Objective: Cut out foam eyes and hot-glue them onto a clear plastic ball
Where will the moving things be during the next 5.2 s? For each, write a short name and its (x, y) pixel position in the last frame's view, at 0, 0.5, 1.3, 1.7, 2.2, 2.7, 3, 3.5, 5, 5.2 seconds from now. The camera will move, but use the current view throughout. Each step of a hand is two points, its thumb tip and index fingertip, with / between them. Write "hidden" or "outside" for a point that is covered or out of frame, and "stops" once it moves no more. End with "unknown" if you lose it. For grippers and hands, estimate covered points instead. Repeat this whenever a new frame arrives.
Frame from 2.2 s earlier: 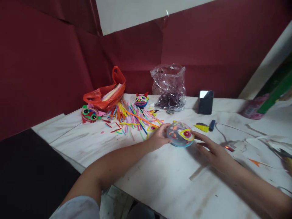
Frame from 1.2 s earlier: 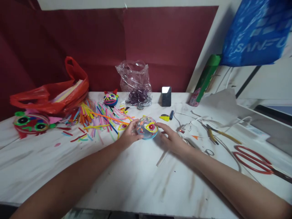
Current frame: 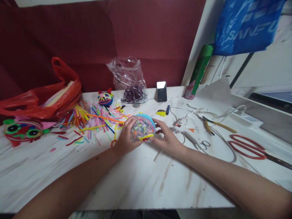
clear plastic ball with blue rim: (143, 128) (142, 127) (141, 128) (141, 129) (149, 129) (147, 131) (150, 129) (149, 128) (147, 128) (146, 127)
yellow foam eye with red pupil: (120, 125) (120, 125) (120, 125) (120, 125) (120, 125) (120, 125) (120, 126) (119, 127) (153, 114) (155, 113)
left hand: (143, 139)/(136, 119) (144, 139)/(135, 118) (141, 132)/(136, 119) (143, 135)/(133, 119) (145, 139)/(139, 123) (147, 142)/(137, 121) (127, 124)/(130, 123) (118, 126)/(116, 128) (137, 132)/(134, 114) (145, 135)/(142, 115)
right hand: (149, 137)/(151, 120) (149, 137)/(151, 119) (153, 136)/(149, 122) (151, 139)/(148, 123) (150, 139)/(153, 117) (149, 142)/(150, 120) (151, 136)/(154, 118) (153, 135)/(155, 117) (154, 113)/(157, 113) (158, 110)/(161, 110)

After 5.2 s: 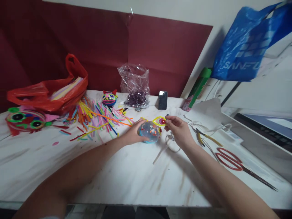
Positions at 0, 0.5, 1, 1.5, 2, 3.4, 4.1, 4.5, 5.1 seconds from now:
yellow foam eye with red pupil: (160, 121) (162, 121) (164, 123) (152, 131) (151, 131) (149, 130) (150, 128) (151, 128) (151, 126)
left hand: (148, 140)/(147, 121) (149, 137)/(146, 121) (147, 137)/(145, 121) (151, 140)/(149, 122) (151, 133)/(150, 122) (148, 129)/(146, 122) (148, 128)/(149, 121) (147, 127)/(148, 120) (147, 130)/(151, 125)
right hand: (165, 119)/(165, 119) (167, 120)/(167, 119) (168, 123)/(166, 123) (158, 132)/(155, 132) (158, 134)/(152, 132) (152, 131)/(156, 125) (154, 129)/(158, 127) stops

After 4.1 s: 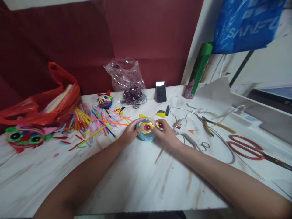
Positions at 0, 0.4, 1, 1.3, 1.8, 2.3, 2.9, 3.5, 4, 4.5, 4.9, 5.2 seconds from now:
yellow foam eye with red pupil: (146, 127) (147, 127) (146, 124) (143, 123) (141, 123) (145, 126) (145, 127) (148, 128) (150, 128) stops
left hand: (143, 127)/(145, 119) (142, 126)/(143, 118) (142, 129)/(147, 124) (140, 127)/(143, 121) (139, 127)/(141, 122) (142, 131)/(146, 125) (144, 131)/(145, 124) (144, 131)/(147, 124) (145, 133)/(149, 125) stops
right hand: (150, 127)/(155, 124) (151, 126)/(156, 123) (150, 125)/(156, 123) (157, 120)/(153, 122) (153, 127)/(153, 122) (150, 126)/(157, 125) (150, 126)/(157, 125) (151, 127)/(156, 125) (152, 127)/(157, 125) (152, 127)/(156, 126) (151, 128)/(157, 125) (150, 129)/(155, 124)

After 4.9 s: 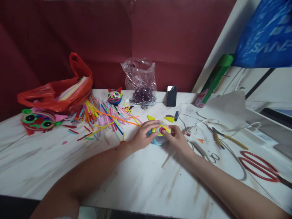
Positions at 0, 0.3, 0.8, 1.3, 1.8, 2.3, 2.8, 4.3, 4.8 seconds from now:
clear plastic ball with blue rim: (159, 134) (160, 134) (159, 134) (158, 132) (158, 133) (153, 130) (153, 131) (156, 134) (157, 134)
yellow foam eye with red pupil: (162, 130) (163, 131) (163, 130) (161, 130) (159, 129) (147, 126) (144, 125) (153, 131) (155, 132)
left hand: (157, 133)/(161, 127) (158, 133)/(162, 128) (156, 132)/(164, 128) (155, 134)/(155, 120) (161, 132)/(156, 123) (148, 126)/(148, 119) (147, 125)/(148, 118) (155, 134)/(152, 123) (155, 133)/(154, 123)
right hand: (162, 130)/(167, 128) (161, 130)/(166, 127) (161, 130)/(166, 127) (161, 130)/(166, 127) (160, 131)/(164, 125) (166, 135)/(163, 124) (169, 138)/(164, 126) (158, 133)/(163, 125) (159, 134)/(164, 127)

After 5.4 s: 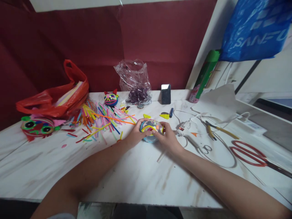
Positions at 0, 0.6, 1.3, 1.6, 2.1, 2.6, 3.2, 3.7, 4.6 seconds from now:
yellow foam eye with red pupil: (149, 129) (146, 129) (147, 128) (148, 128) (146, 127) (147, 128) (149, 128) (155, 130) (152, 129)
right hand: (152, 130)/(158, 125) (161, 123)/(156, 123) (151, 131)/(156, 122) (152, 131)/(157, 122) (151, 135)/(155, 121) (152, 130)/(157, 122) (153, 129)/(157, 124) (159, 129)/(159, 125) (154, 128)/(158, 125)

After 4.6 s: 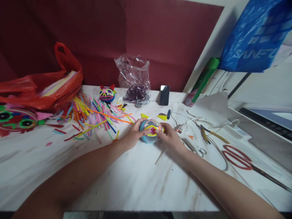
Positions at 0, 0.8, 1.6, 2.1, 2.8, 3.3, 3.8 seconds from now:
yellow foam eye with red pupil: (152, 130) (149, 130) (145, 128) (148, 129) (152, 130) (151, 130) (146, 125)
left hand: (151, 131)/(148, 120) (152, 131)/(148, 120) (148, 129)/(145, 119) (152, 132)/(148, 120) (156, 134)/(148, 122) (154, 135)/(155, 134) (151, 135)/(145, 126)
right hand: (155, 130)/(157, 126) (162, 123)/(156, 125) (152, 135)/(156, 122) (152, 131)/(157, 123) (156, 129)/(158, 126) (156, 128)/(157, 125) (160, 124)/(154, 123)

